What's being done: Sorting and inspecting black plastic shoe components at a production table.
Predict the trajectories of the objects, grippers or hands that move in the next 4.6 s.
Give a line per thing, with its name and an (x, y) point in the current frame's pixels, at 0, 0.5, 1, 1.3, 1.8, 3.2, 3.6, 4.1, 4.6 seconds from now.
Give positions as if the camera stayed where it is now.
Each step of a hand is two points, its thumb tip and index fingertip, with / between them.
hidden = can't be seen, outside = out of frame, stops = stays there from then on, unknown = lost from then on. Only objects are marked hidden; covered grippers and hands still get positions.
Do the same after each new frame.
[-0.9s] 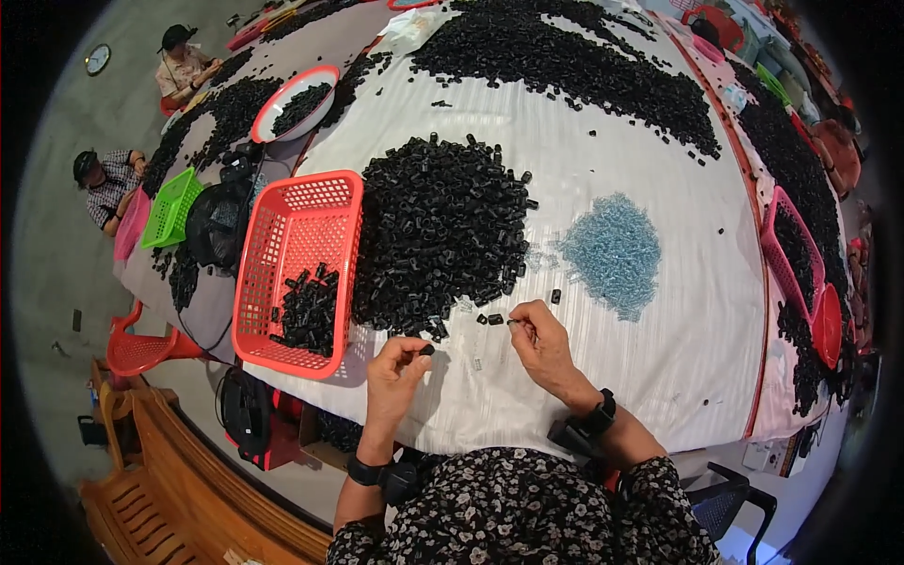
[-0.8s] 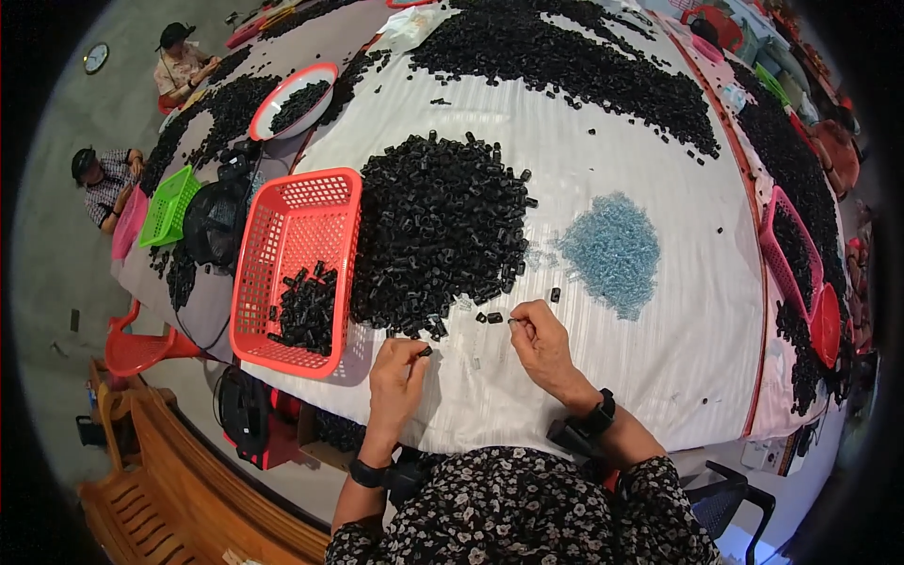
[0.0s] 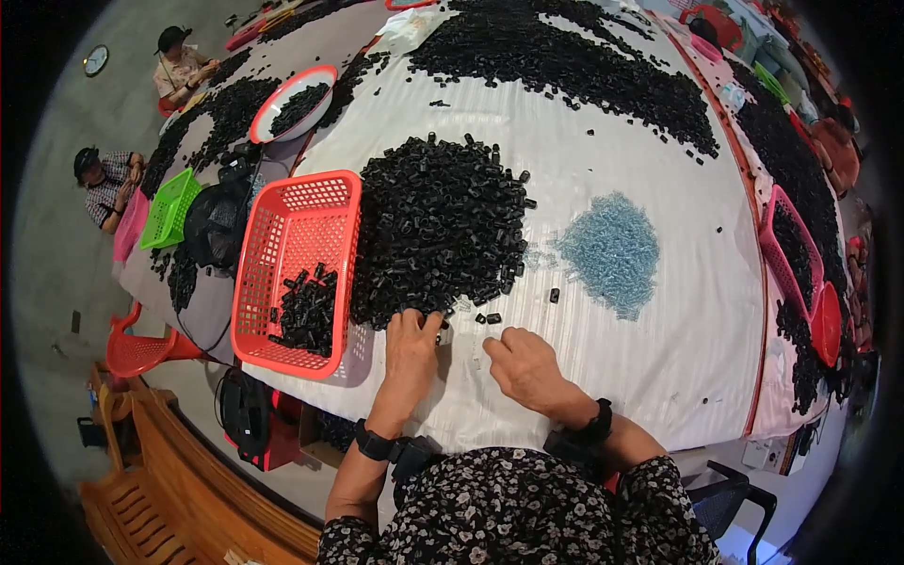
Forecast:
small black plastic component: (438, 339) (436, 339) (436, 340) (439, 342) (458, 360) (466, 383) (475, 388) (472, 380) (435, 374)
left hand: (427, 336)/(437, 318) (427, 328)/(428, 319) (427, 325)/(430, 317) (437, 344)/(435, 334) (458, 367)/(457, 352) (466, 389)/(466, 378) (471, 391)/(475, 383) (469, 385)/(473, 376) (432, 378)/(439, 366)
right hand: (502, 357)/(499, 349) (492, 371)/(485, 355) (480, 364)/(476, 357) (489, 351)/(483, 339) (470, 358)/(465, 349) (483, 387)/(479, 381) (485, 389)/(483, 383) (492, 382)/(481, 376) (529, 340)/(526, 334)

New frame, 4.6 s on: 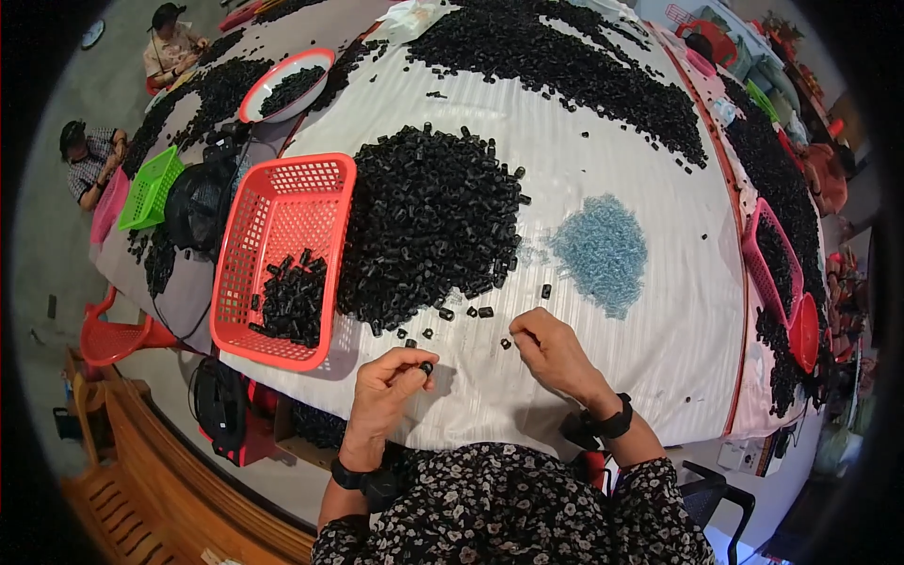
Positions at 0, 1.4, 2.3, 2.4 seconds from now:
small black plastic component: (427, 367) (451, 364) hidden hidden
left hand: (423, 372)/(430, 359) (449, 370)/(450, 363) stops
right hand: (521, 335)/(517, 330) (461, 364)/(457, 356) (461, 383)/(457, 365) (461, 382)/(457, 363)

